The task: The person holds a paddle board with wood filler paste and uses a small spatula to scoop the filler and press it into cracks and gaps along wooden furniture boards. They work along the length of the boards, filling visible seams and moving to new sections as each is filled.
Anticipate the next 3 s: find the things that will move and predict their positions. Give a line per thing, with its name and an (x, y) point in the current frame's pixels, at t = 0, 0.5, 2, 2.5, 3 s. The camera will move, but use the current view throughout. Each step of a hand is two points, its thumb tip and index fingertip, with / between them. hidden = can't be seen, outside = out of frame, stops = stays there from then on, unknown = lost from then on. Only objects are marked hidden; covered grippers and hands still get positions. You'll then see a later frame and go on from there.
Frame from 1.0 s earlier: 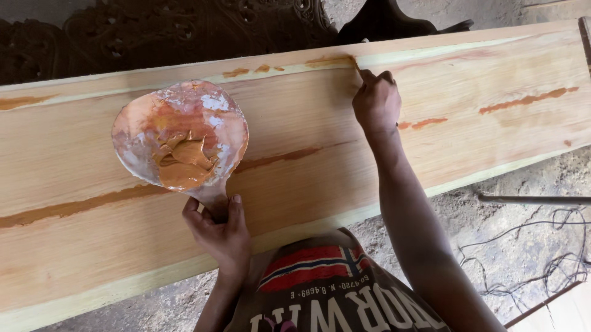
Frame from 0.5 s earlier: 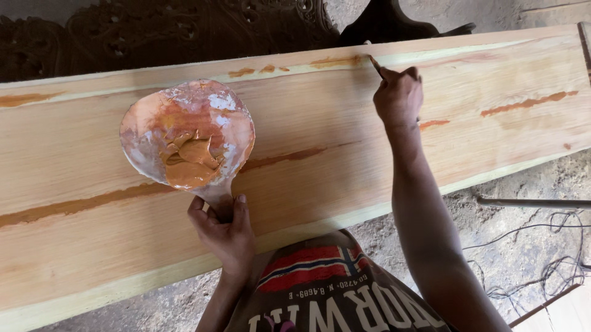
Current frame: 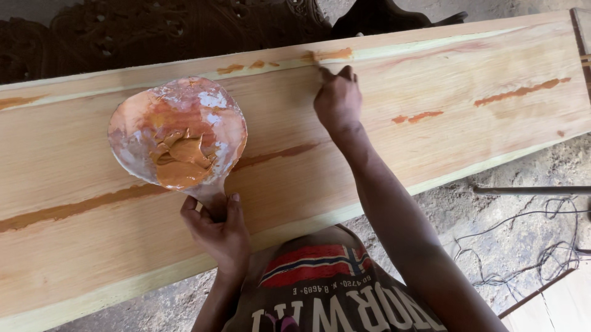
round paddle board with orange wood filler: (178, 138) (178, 137) (177, 138) (169, 138) (257, 134)
small spatula: (322, 68) (339, 63) (289, 67) (309, 91) (436, 138)
left hand: (235, 197)/(203, 188) (235, 195)/(200, 188) (234, 194)/(199, 190) (229, 196)/(192, 192) (288, 197)/(260, 187)
right hand: (337, 81)/(329, 65) (355, 72)/(349, 60) (300, 82)/(288, 70) (319, 109)/(302, 97) (449, 148)/(447, 139)

